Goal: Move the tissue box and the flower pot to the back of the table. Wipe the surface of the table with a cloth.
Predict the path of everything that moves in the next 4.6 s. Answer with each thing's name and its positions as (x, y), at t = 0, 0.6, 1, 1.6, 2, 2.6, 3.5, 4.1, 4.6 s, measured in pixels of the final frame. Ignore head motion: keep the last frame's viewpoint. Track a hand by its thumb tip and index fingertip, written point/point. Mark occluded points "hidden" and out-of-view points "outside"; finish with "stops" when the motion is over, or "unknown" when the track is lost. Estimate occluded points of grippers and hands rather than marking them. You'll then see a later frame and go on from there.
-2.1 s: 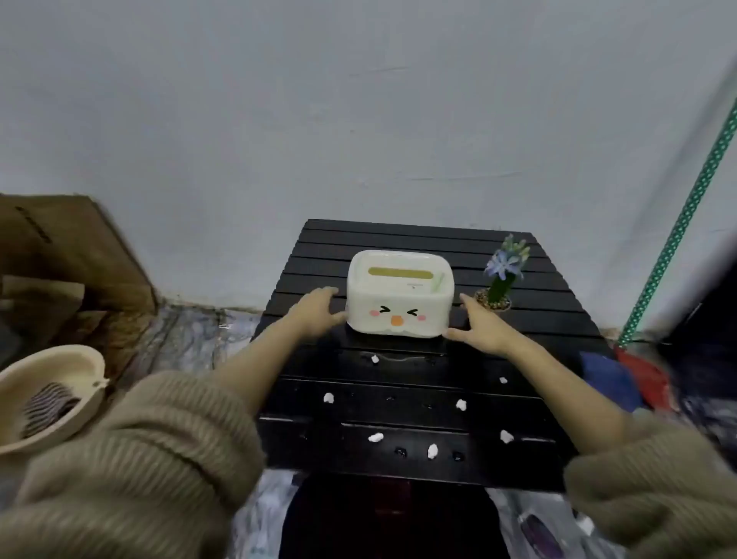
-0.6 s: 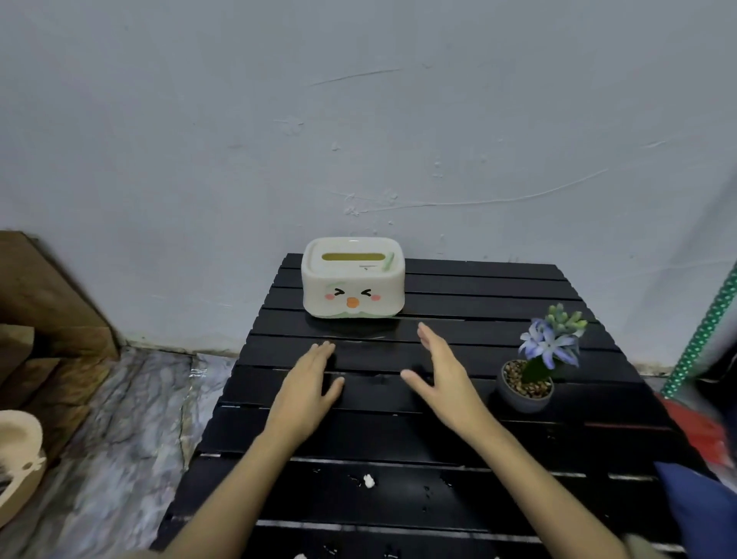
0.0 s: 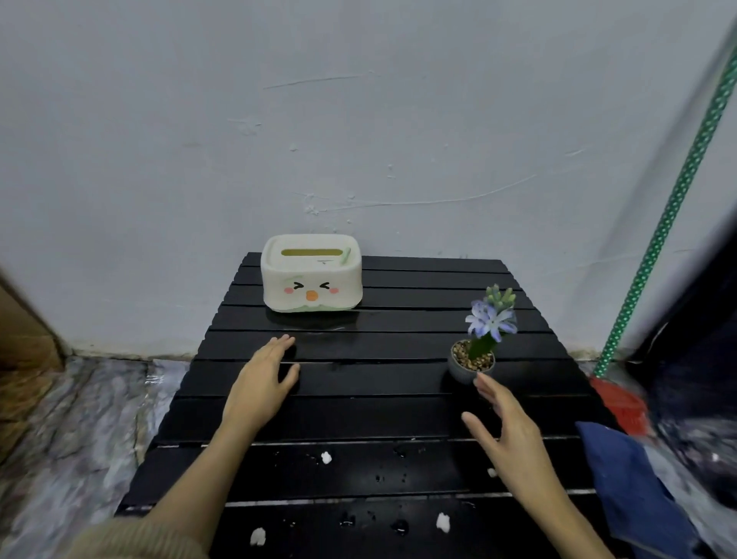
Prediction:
small pot with blue flower: (472, 357) (466, 346) (427, 284) (404, 283) stops
blue cloth: (633, 490) (633, 490) (633, 490) (633, 490) (633, 490) (608, 461) (442, 516) outside (395, 505)
left hand: (297, 361)/(292, 332) (296, 362)/(292, 333) (298, 361)/(294, 332) (295, 360)/(292, 328) (324, 377)/(320, 334) (285, 440)/(279, 387) (157, 540)/(163, 491) (164, 539)/(168, 489) (165, 538)/(168, 491)
right hand: (460, 414)/(473, 371) (447, 361)/(475, 329) (410, 295)/(435, 270) (395, 302)/(424, 274) (488, 392)/(509, 345) (596, 460)/(600, 423) (436, 472)/(421, 443) outside (388, 461)/(372, 429)

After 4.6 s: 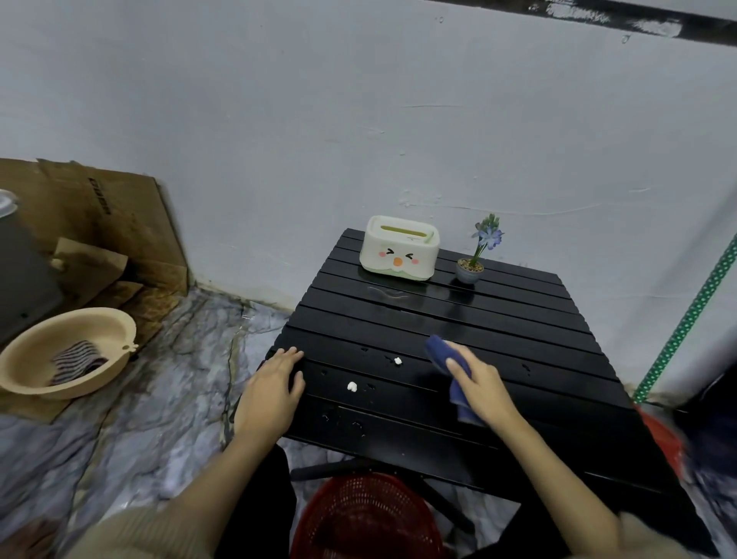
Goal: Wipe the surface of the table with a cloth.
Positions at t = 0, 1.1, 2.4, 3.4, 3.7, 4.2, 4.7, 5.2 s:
blue cloth: (451, 371) (406, 410) (458, 371) (427, 419) (595, 415) (469, 397) (411, 354) (523, 389)
right hand: (446, 360)/(437, 341) (395, 397)/(380, 375) (458, 364)/(462, 348) (424, 415)/(415, 384) (592, 413)/(596, 394) (466, 396)/(461, 369) (410, 354)/(409, 333) (522, 386)/(525, 365)

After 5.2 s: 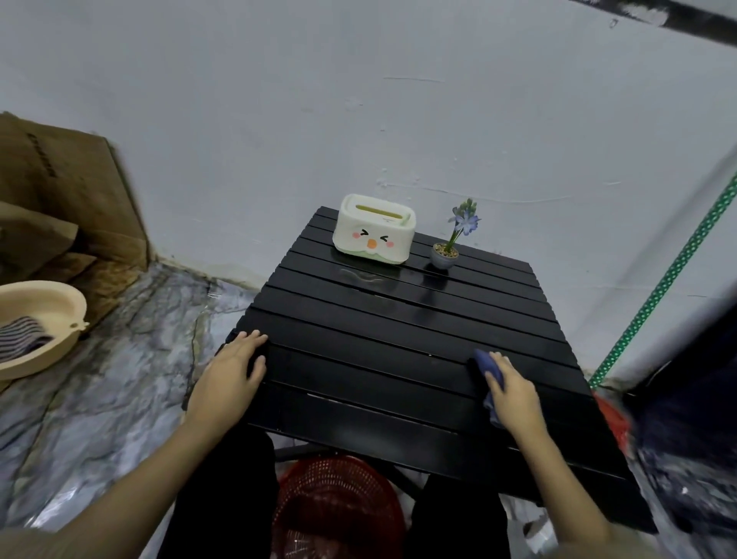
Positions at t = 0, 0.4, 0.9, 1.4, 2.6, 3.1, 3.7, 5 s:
blue cloth: (489, 376) (255, 394) (303, 338) (492, 425) (452, 308) (530, 370) (435, 393) (351, 284)
left hand: (261, 355)/(265, 332) (242, 335)/(249, 314) (233, 322)/(241, 300) (281, 338)/(289, 315) (333, 345)/(337, 319) (333, 345)/(337, 319) (333, 345)/(337, 319) (275, 336)/(286, 317)
right hand: (489, 373)/(493, 352) (251, 385)/(244, 352) (303, 337)/(304, 314) (489, 427)/(484, 392) (457, 305)/(461, 297) (526, 371)/(530, 354) (424, 392)/(421, 361) (352, 281)/(355, 268)

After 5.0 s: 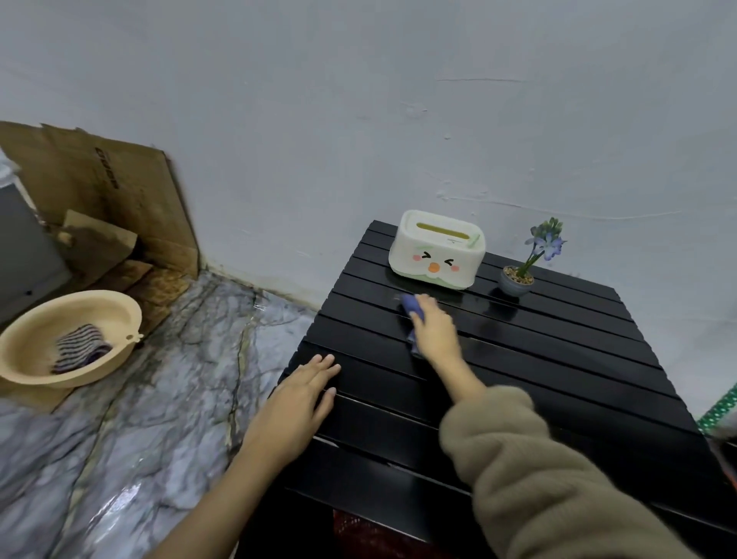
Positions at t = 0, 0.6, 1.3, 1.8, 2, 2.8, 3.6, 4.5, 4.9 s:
blue cloth: (412, 315) (550, 406) outside (692, 515) outside (494, 435) (338, 397) outside outside
left hand: (335, 388)/(343, 357) (333, 385)/(341, 357) (298, 407)/(308, 378) (325, 416)/(333, 386) (323, 419)/(332, 389) (301, 395)/(313, 366) (284, 376)/(296, 349) (355, 412)/(364, 381) (369, 345)/(377, 321)
right hand: (414, 313)/(416, 296) (535, 390)/(536, 368) (415, 477)/(407, 431) (611, 453)/(615, 428) (503, 480)/(498, 437) (448, 387)/(453, 358) (333, 370)/(330, 347) (730, 551)/(728, 525) (635, 465)/(654, 419)

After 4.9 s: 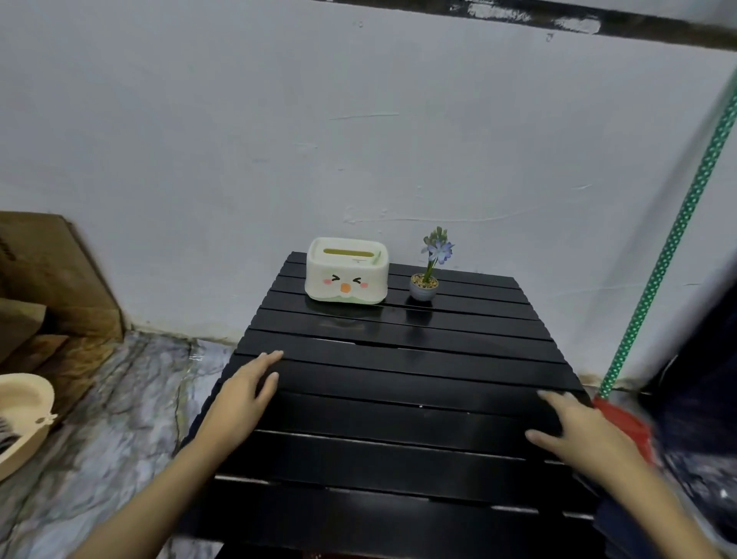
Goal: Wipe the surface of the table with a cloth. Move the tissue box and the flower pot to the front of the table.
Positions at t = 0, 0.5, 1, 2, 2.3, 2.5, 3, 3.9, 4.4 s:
white tissue box with cartoon face: (347, 271) (347, 271) (354, 275) (380, 348) stops
small pot with blue flower: (424, 286) (424, 286) (424, 286) (424, 286) (424, 286) (424, 286) (423, 284) (477, 351) (483, 348)
left hand: (276, 374)/(284, 349) (299, 289)/(294, 267) (325, 294)/(321, 272) (313, 395)/(307, 357) (298, 377)/(297, 347) (304, 375)/(301, 348) (303, 374)/(300, 345) (298, 375)/(295, 347) (337, 378)/(320, 333)
right hand: (522, 430)/(534, 386) (382, 294)/(400, 264) (376, 290)/(389, 265) (437, 369)/(443, 327) (445, 339)/(459, 311) (435, 323)/(455, 300) (413, 294)/(433, 274) (463, 368)/(494, 336) (420, 371)/(439, 322)

